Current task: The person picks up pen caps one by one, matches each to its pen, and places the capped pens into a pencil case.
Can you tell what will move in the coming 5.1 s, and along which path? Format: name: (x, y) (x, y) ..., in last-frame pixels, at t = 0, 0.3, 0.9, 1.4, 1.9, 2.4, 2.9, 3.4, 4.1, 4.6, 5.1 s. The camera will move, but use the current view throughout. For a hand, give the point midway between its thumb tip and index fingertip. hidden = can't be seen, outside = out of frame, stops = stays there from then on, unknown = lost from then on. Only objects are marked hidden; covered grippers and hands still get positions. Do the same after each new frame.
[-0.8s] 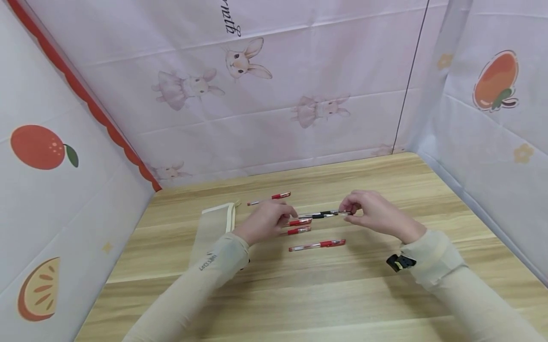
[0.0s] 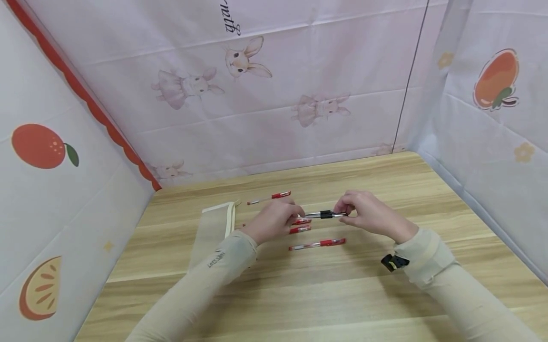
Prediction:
black gel pen: (332, 215) (336, 215) (351, 218) (355, 221) (358, 224) (360, 225) (360, 225) (335, 229) stops
left hand: (296, 220) (302, 222) (313, 223) (318, 229) (319, 231) (320, 233) (324, 234) (308, 225) (230, 222) (224, 228) (221, 232)
right hand: (334, 217) (338, 217) (348, 221) (353, 222) (356, 222) (359, 221) (359, 221) (350, 215) (291, 199) (269, 199) (267, 202)

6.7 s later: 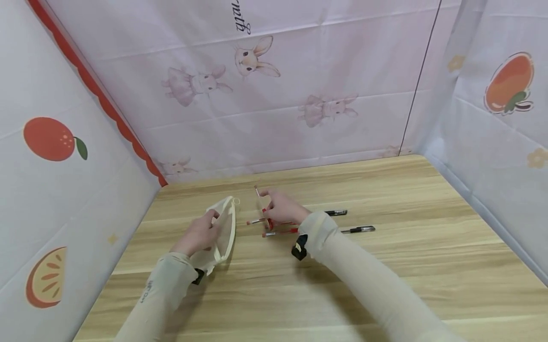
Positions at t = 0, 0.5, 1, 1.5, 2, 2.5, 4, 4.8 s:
red gel pen: (263, 207) (250, 217) (241, 223) (234, 225) (220, 233) hidden hidden hidden
red gel pen: (259, 220) (259, 220) (259, 220) (259, 220) (259, 220) (259, 220) (280, 201) (264, 211)
right hand: (258, 204) (244, 213) (235, 217) (228, 219) (226, 218) (259, 213) (267, 200) (253, 207)

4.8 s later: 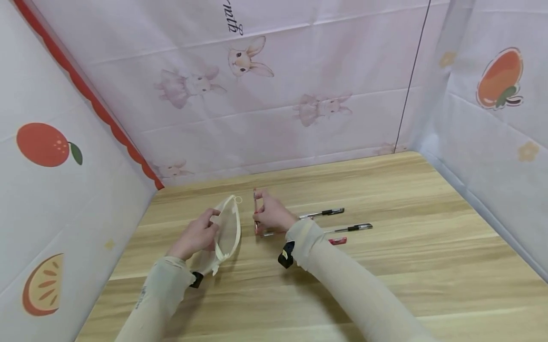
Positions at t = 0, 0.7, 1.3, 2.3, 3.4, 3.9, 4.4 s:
red gel pen: (256, 212) (245, 217) (237, 223) (232, 230) hidden hidden hidden
right hand: (249, 208) (242, 210) (236, 214) (228, 220) (239, 214) (283, 207) (311, 210)

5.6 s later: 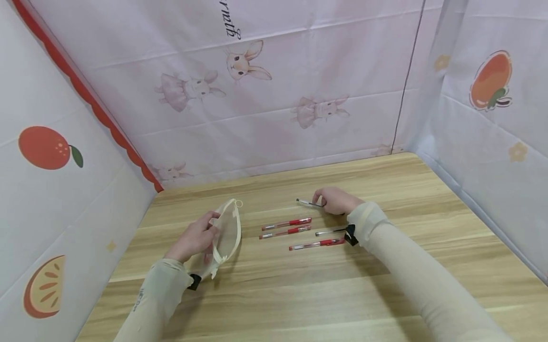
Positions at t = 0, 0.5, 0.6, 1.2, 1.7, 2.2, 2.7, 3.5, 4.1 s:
black gel pen: (317, 205) (309, 198) (305, 199) (276, 207) (256, 216) (244, 220) (241, 220) (237, 227) (234, 230)
right hand: (316, 205) (301, 194) (297, 193) (269, 200) (250, 208) (239, 211) (236, 212) (234, 216) (230, 219)

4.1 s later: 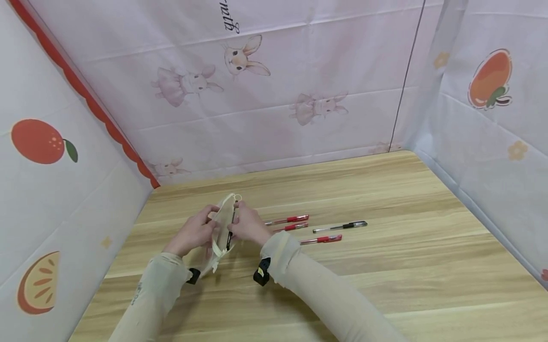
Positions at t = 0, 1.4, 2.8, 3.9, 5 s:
red gel pen: (285, 220) (285, 220) (285, 220) (281, 218) (258, 220)
right hand: (227, 215) (237, 210) (275, 211) (278, 215) (249, 208)

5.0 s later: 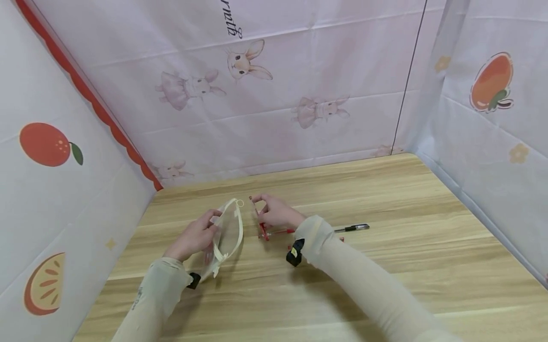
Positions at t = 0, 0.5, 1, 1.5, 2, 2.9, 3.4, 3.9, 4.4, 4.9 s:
red gel pen: (259, 219) (243, 227) (238, 227) (236, 230) (224, 236) hidden hidden hidden hidden hidden
right hand: (251, 210) (235, 218) (230, 218) (230, 219) (227, 220) (236, 214) (250, 212) (263, 213) (274, 221) (280, 230)

